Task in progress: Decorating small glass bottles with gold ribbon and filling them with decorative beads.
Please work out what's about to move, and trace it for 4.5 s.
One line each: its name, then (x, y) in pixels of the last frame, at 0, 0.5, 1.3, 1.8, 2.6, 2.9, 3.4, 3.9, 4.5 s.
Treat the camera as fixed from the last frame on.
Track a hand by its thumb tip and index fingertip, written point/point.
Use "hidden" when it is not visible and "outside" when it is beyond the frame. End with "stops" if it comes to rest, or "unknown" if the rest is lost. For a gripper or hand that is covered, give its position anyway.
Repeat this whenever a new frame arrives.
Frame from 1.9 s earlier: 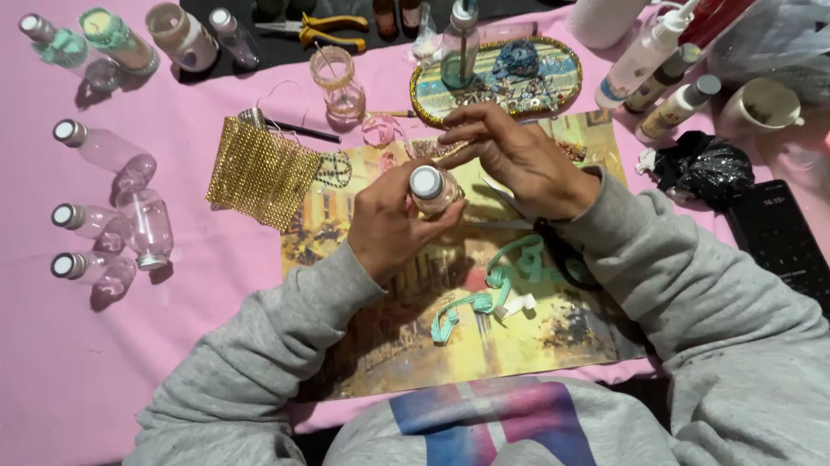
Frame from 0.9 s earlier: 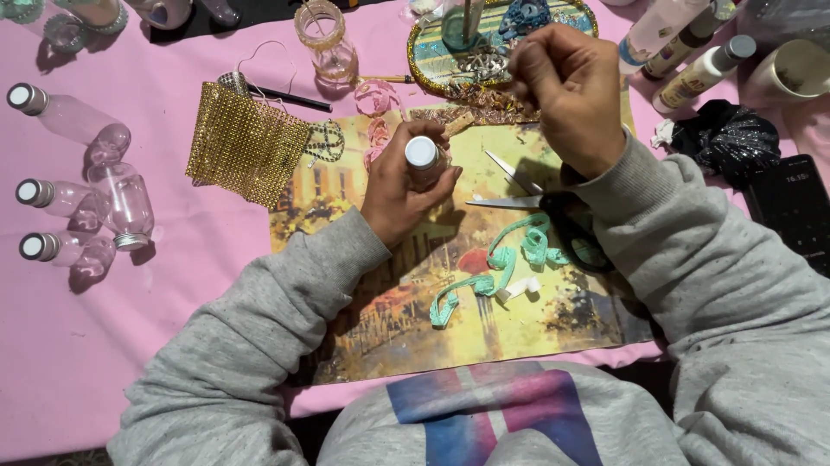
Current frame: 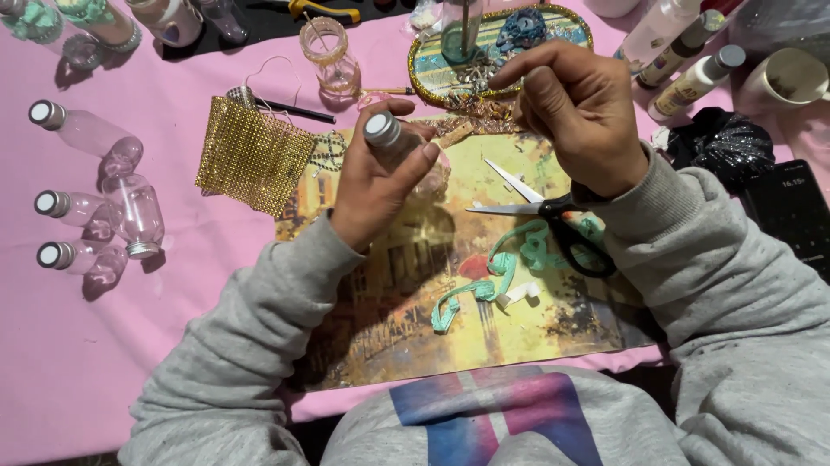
small glass bottle with silver cap and gold ribbon trim: (401, 151) (399, 152) (427, 167) (449, 143) (455, 147) (453, 153) (454, 149) (461, 144) (447, 151)
left hand: (431, 153)/(410, 109) (422, 146)/(420, 116) (376, 116)/(426, 116) (445, 172)/(431, 109) (424, 163)/(436, 136) (418, 160)/(432, 143) (421, 156)/(441, 141) (455, 198)/(435, 126) (455, 186)/(436, 133)
right hand: (529, 78)/(507, 89) (488, 143)/(488, 150) (430, 250)/(438, 109) (451, 193)/(458, 93) (460, 197)/(440, 125) (464, 203)/(437, 132) (458, 205)/(436, 137) (453, 194)/(456, 107) (438, 199)/(458, 97)

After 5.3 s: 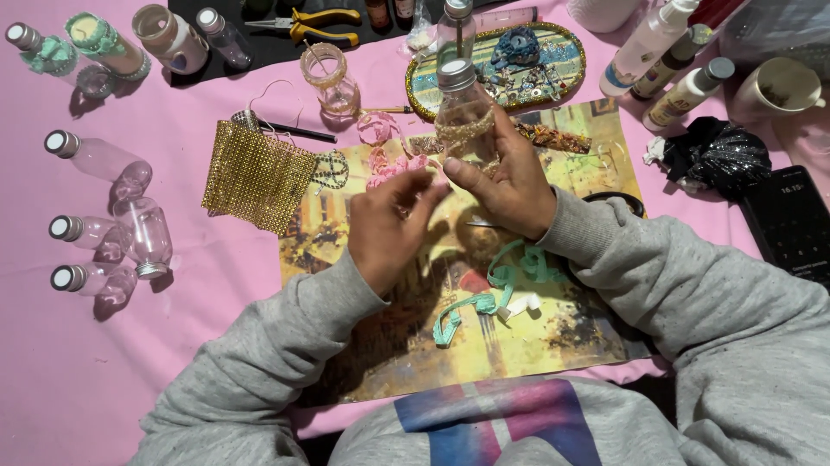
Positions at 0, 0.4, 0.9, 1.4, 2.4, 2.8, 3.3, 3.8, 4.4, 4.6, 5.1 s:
small glass bottle with silver cap and gold ribbon trim: (466, 123) (438, 155) (429, 160) (443, 180) (463, 178) (484, 176) (467, 183) (464, 187) stops
left hand: (442, 192)/(432, 177) (433, 187)/(415, 135) (430, 183)/(405, 124) (444, 213)/(399, 107) (407, 188)/(377, 127) (383, 189)/(403, 211) (452, 215)/(441, 173) (449, 214)/(435, 155) stops
right hand: (449, 166)/(462, 85) (430, 199)/(449, 102) (440, 219)/(441, 105) (464, 216)/(483, 118) (485, 200)/(480, 96) (503, 214)/(515, 93) (481, 230)/(496, 115) (478, 229)/(486, 121) stops

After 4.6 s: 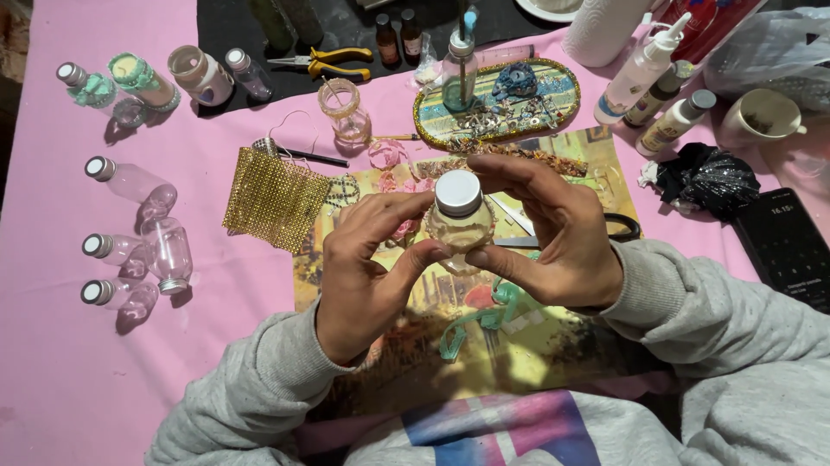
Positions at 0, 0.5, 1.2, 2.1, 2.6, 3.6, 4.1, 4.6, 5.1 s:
left hand: (447, 247)/(431, 197) (444, 245)/(436, 195) (445, 246)/(437, 196) (445, 246)/(434, 194) (444, 246)/(436, 193) (444, 244)/(433, 196) (443, 244)/(434, 196) (445, 246)/(437, 193) (456, 269)/(437, 179)
right hand: (476, 262)/(481, 158) (476, 262)/(479, 158) (473, 261)/(476, 160) (473, 261)/(474, 161) (472, 263)/(472, 161) (473, 262)/(474, 161) (471, 261)/(473, 163) (473, 260)/(474, 161) (475, 247)/(499, 167)

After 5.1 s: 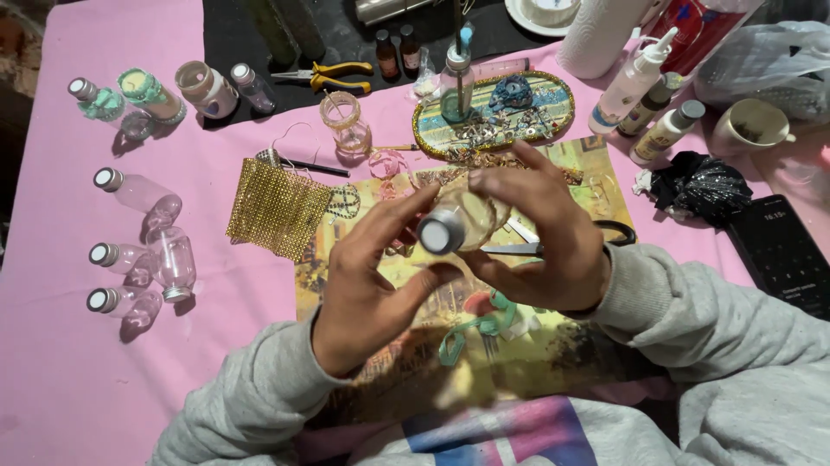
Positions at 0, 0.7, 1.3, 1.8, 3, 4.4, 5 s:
small glass bottle with silver cap and gold ribbon trim: (459, 223) (454, 247) (455, 251) (457, 246) (452, 261) stops
left hand: (453, 276)/(434, 187) (461, 281)/(436, 223) (466, 285)/(443, 226) (463, 278)/(440, 221) (464, 282)/(445, 230) stops
right hand: (472, 254)/(494, 175) (477, 295)/(493, 202) (470, 296)/(464, 233) (558, 268)/(559, 261) (494, 286)/(515, 263) (466, 258)/(464, 247) (464, 260)/(464, 247)

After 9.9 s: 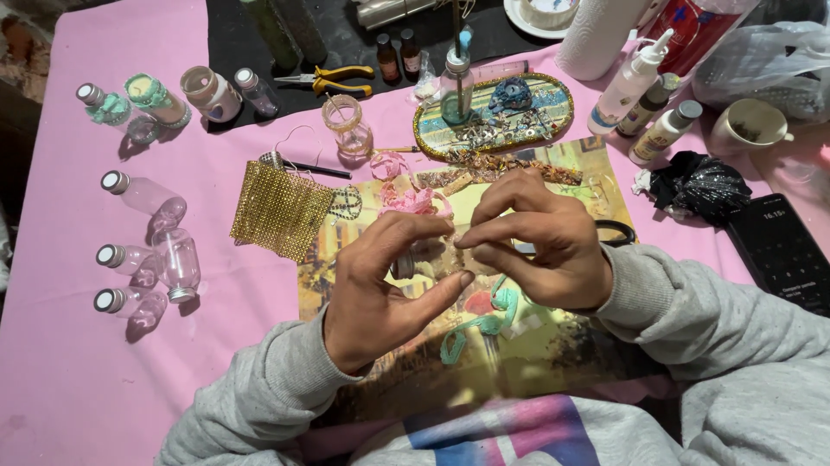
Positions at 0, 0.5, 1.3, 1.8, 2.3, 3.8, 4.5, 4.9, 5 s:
small glass bottle with silver cap and gold ribbon trim: (454, 259) (454, 261) (455, 261) (455, 262) (455, 262) (455, 255) (469, 253) (460, 245) (454, 242)
left hand: (465, 279)/(447, 227) (468, 280)/(449, 229) (466, 282)/(450, 231) (468, 281)/(451, 230) (468, 281)/(451, 230) (463, 276)/(446, 226) (466, 291)/(455, 239) (459, 281)/(438, 221) (455, 275)/(432, 212)
right hand: (474, 257)/(470, 241) (508, 258)/(484, 230) (498, 254)/(474, 232) (495, 252)/(472, 233) (496, 252)/(470, 233) (519, 201)/(480, 190) (527, 193)/(552, 168) (539, 257)/(498, 158) (499, 293)/(477, 182)

